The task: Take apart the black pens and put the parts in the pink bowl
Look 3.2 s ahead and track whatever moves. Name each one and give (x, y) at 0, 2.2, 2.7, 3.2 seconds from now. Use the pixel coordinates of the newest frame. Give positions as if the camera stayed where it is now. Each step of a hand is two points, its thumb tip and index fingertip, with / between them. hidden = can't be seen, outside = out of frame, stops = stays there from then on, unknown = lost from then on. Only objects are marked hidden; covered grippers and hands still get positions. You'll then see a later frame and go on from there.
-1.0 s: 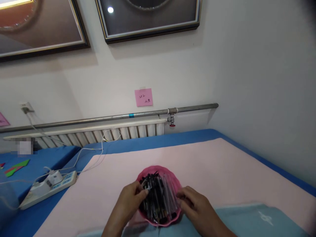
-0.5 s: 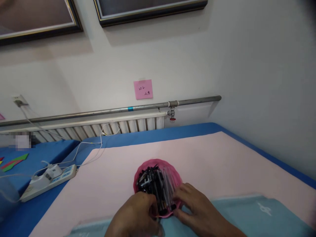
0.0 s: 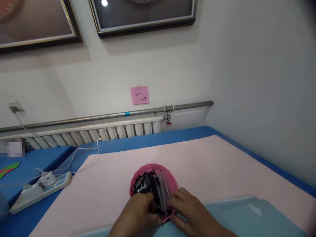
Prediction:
pink bowl of pen parts: (154, 191) (122, 201) stops
light blue patterned cushion: (225, 221) outside outside hidden
right hand: (173, 214)/(169, 215) outside/(296, 230) unknown

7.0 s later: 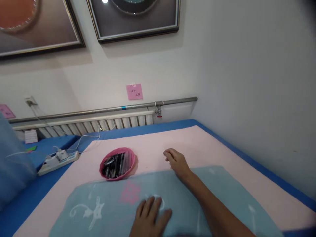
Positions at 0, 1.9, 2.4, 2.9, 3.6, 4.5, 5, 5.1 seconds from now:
light blue patterned cushion: (160, 205) (159, 215) (164, 218) (162, 220) (89, 171) stops
left hand: outside/(171, 214) outside/(164, 212) (150, 234)/(153, 216) outside/(153, 216) (144, 198)/(145, 186) (115, 122)/(126, 131) unknown

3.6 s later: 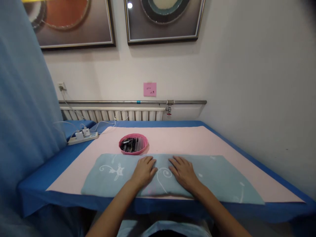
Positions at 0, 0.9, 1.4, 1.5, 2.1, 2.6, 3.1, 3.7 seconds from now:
clear pen barrel with black refill: hidden hidden hidden hidden hidden hidden (130, 131) (143, 141)
left hand: (157, 168)/(158, 162) (143, 106)/(148, 116) unknown
right hand: (172, 165)/(169, 159) (191, 104)/(180, 108) (179, 115)/(173, 123) (178, 116)/(173, 125) (149, 135)/(149, 136) (147, 138)/(145, 138) (146, 140)/(143, 139) (146, 139)/(144, 141)

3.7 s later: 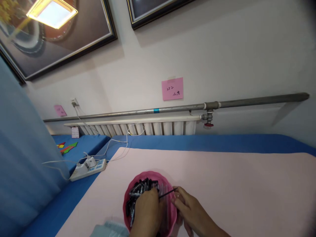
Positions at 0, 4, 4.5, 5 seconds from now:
clear pen barrel with black refill: (166, 194) hidden (117, 178) (124, 177)

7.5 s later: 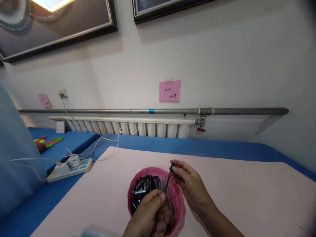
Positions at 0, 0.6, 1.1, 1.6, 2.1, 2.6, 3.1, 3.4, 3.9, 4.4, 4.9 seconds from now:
clear pen barrel with black refill: (165, 192) (162, 195) (161, 196) (160, 197) (157, 198) (157, 197) (157, 196) (147, 190) (118, 180) (120, 180) (122, 181)
black pen grip tip: (171, 169) (166, 174) (165, 174) (164, 175) (160, 178) (161, 179) (161, 180) (148, 173) (116, 168) (119, 168) (121, 169)
left hand: (166, 190)/(163, 200) (164, 188)/(164, 196) (162, 184)/(166, 196) (158, 186)/(163, 206) (154, 186)/(163, 196) (158, 183)/(162, 202) (159, 184)/(162, 194) (148, 178)/(153, 184) (119, 172)/(122, 171) (121, 173)/(123, 172) (123, 174)/(126, 172)
right hand: (172, 167)/(170, 162) (165, 175)/(163, 171) (165, 175)/(164, 171) (163, 177)/(166, 182) (158, 179)/(163, 191) (161, 175)/(157, 182) (158, 178)/(154, 183) (171, 168)/(168, 168) (169, 177)/(166, 181) (163, 204)/(156, 212) (150, 224)/(143, 231)

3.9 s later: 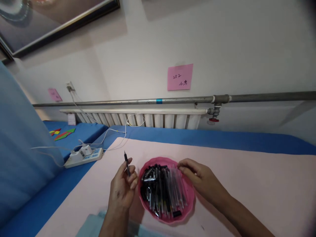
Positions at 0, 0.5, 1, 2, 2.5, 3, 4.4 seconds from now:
clear pen barrel with black refill: (128, 169) (130, 169) (131, 170) (132, 170) (131, 170) (134, 170) (135, 171)
black pen grip tip: (125, 157) (128, 157) (130, 158) (131, 158) (131, 158) (133, 159) (134, 159)
left hand: (128, 162)/(131, 160) (130, 162)/(132, 161) (132, 163)/(135, 162) (132, 162)/(135, 162) (131, 162)/(135, 162) (134, 164)/(137, 163) (136, 163)/(139, 163)
right hand: (180, 167)/(177, 171) (173, 193)/(167, 200) (161, 210)/(154, 216) (162, 224)/(157, 221) (168, 222)/(163, 221) unknown

